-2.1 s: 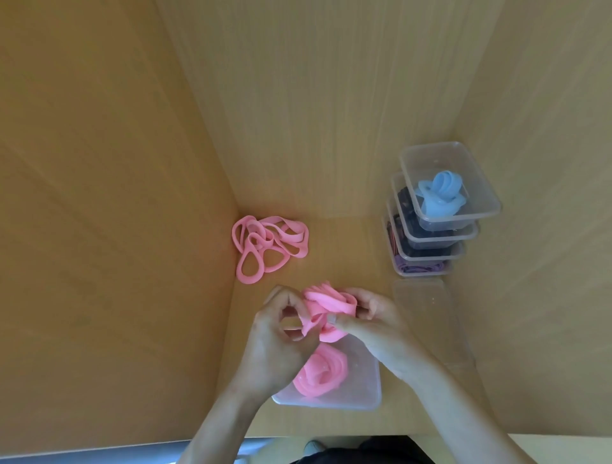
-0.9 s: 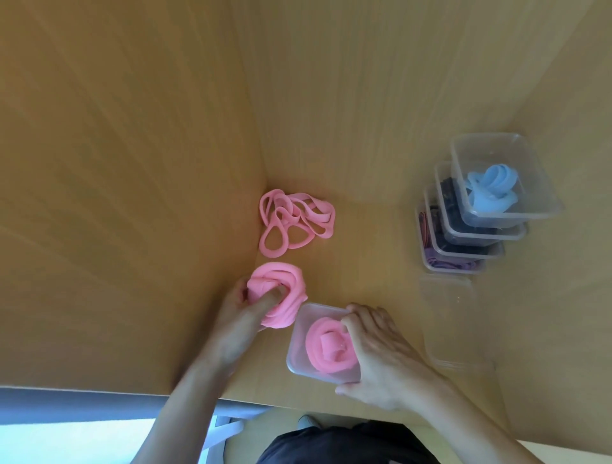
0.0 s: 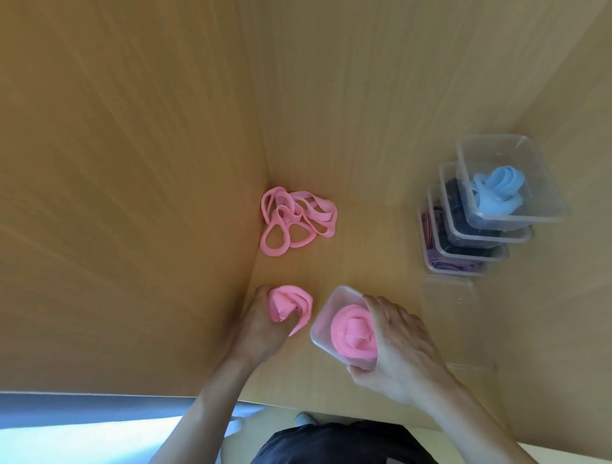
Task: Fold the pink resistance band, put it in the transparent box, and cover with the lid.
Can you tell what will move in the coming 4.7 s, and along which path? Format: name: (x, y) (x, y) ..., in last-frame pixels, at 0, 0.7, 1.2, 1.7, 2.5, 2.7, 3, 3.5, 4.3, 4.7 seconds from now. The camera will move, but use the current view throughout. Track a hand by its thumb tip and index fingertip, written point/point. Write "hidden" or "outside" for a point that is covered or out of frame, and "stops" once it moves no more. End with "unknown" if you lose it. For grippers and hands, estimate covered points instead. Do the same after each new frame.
rolled pink resistance band: (290, 307) (282, 302) (282, 302) (282, 302) (282, 302) (301, 303) (293, 298) (285, 296) (352, 316) (358, 337)
rolled pink resistance band: (354, 332) (365, 301) (376, 310) (373, 323) (377, 259) (379, 225) stops
transparent plastic box: (346, 330) (368, 317) (382, 329) (380, 331) (384, 268) (383, 230) stops
transparent plastic box: hidden hidden hidden (371, 369) (367, 347) (367, 347) (367, 347) (354, 341) (361, 351) (354, 344)
left hand: (300, 312)/(284, 295) (364, 306)/(348, 276) (363, 329)/(346, 275) (363, 337)/(357, 277) (336, 301)/(331, 276) (309, 302)/(318, 284) (282, 309)/(293, 288) (291, 305)/(294, 291) (357, 334)/(353, 291) (367, 346)/(358, 308)
right hand: (357, 343)/(364, 291) (372, 321)/(374, 281) (380, 331)/(387, 291) (370, 345)/(382, 294) (381, 272)/(392, 246) (365, 225)/(380, 229) (362, 233)/(395, 222) (351, 275)/(366, 254) (376, 319)/(368, 309) (440, 326)/(434, 312)

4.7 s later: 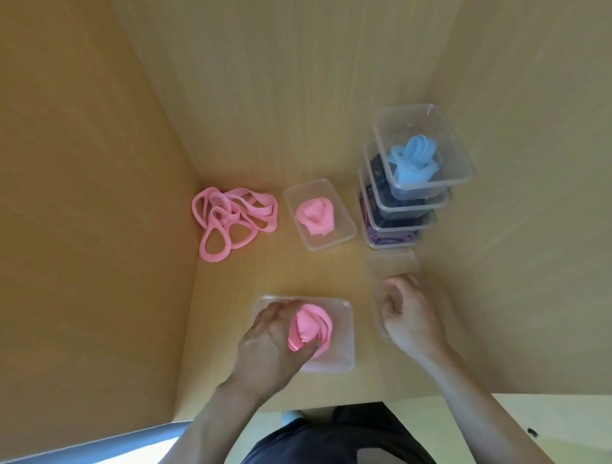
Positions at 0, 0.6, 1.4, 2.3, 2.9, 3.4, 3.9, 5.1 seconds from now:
rolled pink resistance band: (310, 329) (299, 333) stops
transparent plastic lid: (397, 287) (394, 293) (343, 289) (301, 333) (307, 333) (305, 332) (295, 334) (306, 327)
left hand: (318, 337)/(306, 300) (309, 336)/(291, 294) (310, 281)/(309, 233) (273, 322)/(264, 291) (285, 321)/(288, 290) (304, 336)/(297, 292) (284, 318)/(288, 288) (281, 315)/(281, 295)
right hand: (389, 301)/(382, 289) (366, 318)/(387, 298) (394, 291)/(392, 294) (344, 304)/(345, 301) (351, 318)/(332, 296) (325, 317)/(316, 289) (289, 354)/(290, 291) (280, 319)/(293, 293)

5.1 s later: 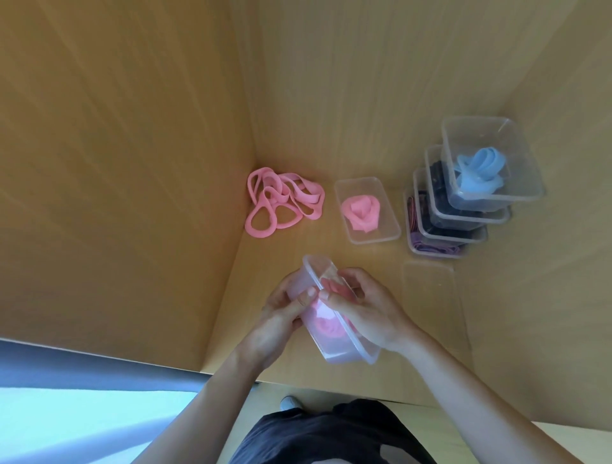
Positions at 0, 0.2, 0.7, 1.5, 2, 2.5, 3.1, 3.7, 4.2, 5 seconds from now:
rolled pink resistance band: (331, 311) (332, 311) (340, 296) (320, 246) (359, 204) (374, 195) (386, 197) stops
transparent plastic box: (330, 315) (331, 314) (348, 296) (321, 249) (362, 201) (377, 189) (391, 194) stops
transparent plastic box: hidden hidden (318, 323) (322, 306) stops
transparent plastic lid: (342, 306) (343, 305) (359, 293) (335, 245) (361, 200) (375, 191) (387, 192) stops
pink resistance bands with loop handles: (287, 194) (287, 194) (287, 194) (287, 194) (287, 194) (287, 194) (287, 194) (291, 197) (283, 192) (299, 161)
left hand: (318, 291)/(318, 275) (320, 293)/(319, 277) (306, 313)/(305, 277) (320, 250)/(323, 237) (322, 207)/(331, 201) (356, 205)/(368, 194) (318, 213)/(324, 212) (271, 238)/(272, 224) (282, 230)/(295, 216) (298, 126)/(309, 90)
right hand: (321, 292)/(331, 274) (326, 292)/(333, 275) (340, 278)/(349, 262) (334, 225)/(332, 217) (373, 230)/(376, 225) (384, 215)/(382, 222) (374, 291)/(376, 272) (359, 297)/(354, 283) (364, 304)/(357, 290) (361, 184)/(351, 179)

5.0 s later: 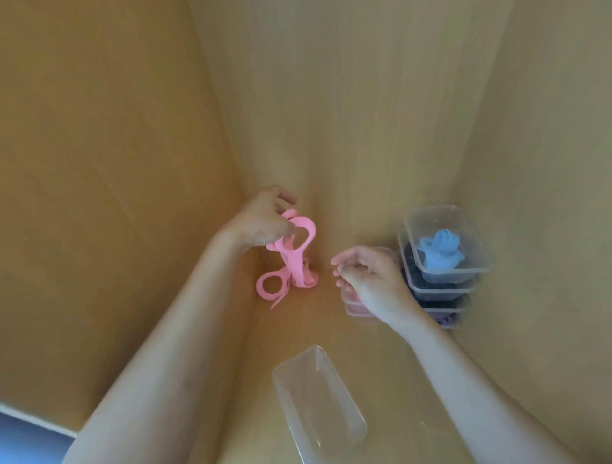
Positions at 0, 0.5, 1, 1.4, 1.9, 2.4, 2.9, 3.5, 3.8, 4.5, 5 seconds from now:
pink resistance bands with loop handles: (295, 254) (310, 237) (323, 218) (335, 204) (322, 186) (326, 186) (328, 187) (329, 189) (331, 188) (329, 188) (319, 198)
left hand: (288, 231)/(295, 204) (303, 167)/(317, 151) (285, 136)/(305, 133) (297, 83)/(320, 103) (310, 75)/(327, 76) (310, 82)/(326, 77) (316, 84)/(332, 75) (313, 67)/(330, 56) (313, 62)/(331, 53) (310, 76)/(339, 74) (318, 79)/(336, 82)
right hand: (343, 270)/(333, 267) (322, 188)/(318, 190) (336, 152)/(328, 154) (335, 111)/(328, 119) (326, 100)/(334, 99) (330, 101)/(330, 107) (331, 105)/(331, 112) (333, 89)/(330, 99) (335, 86)/(329, 95) (332, 94)/(335, 91) (320, 104)/(317, 109)

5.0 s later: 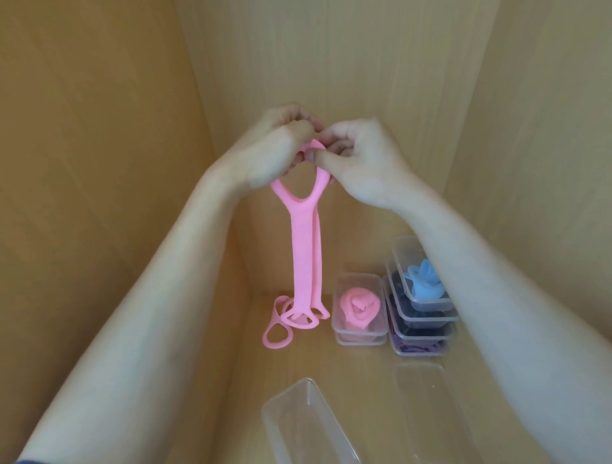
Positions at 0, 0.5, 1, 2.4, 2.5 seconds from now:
pink resistance bands with loop handles: (305, 234) (319, 239) (318, 251) (322, 196) (325, 196)
left hand: (305, 133)/(321, 134) (277, 323)/(281, 325) (280, 323)/(280, 311) (298, 96)/(311, 111) (302, 86)/(316, 101)
right hand: (307, 153)/(304, 158) (324, 155)/(319, 157) (327, 181)/(321, 178) (328, 94)/(325, 85) (327, 91)/(322, 87)

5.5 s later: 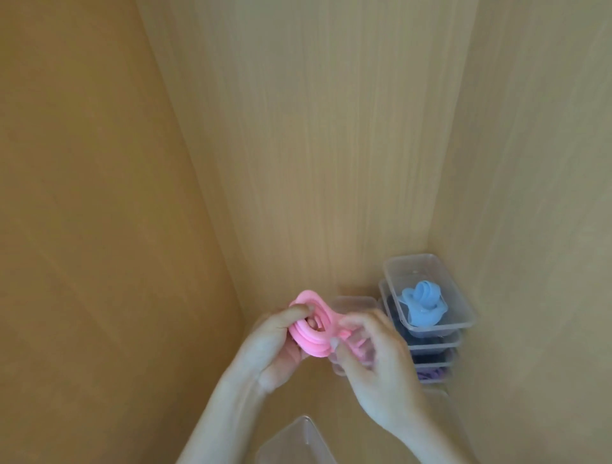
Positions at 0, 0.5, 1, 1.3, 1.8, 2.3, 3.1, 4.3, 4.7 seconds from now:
pink resistance bands with loop handles: (318, 325) (323, 343) (347, 360) (355, 358) (349, 344) (352, 364) (348, 390) outside outside
left hand: (315, 323)/(323, 316) (326, 330)/(329, 324) (357, 352)/(363, 339) (353, 355)/(353, 317) (332, 346)/(326, 314) (320, 349)/(330, 326) (322, 367)/(328, 367) outside/(300, 441) outside/(314, 441)

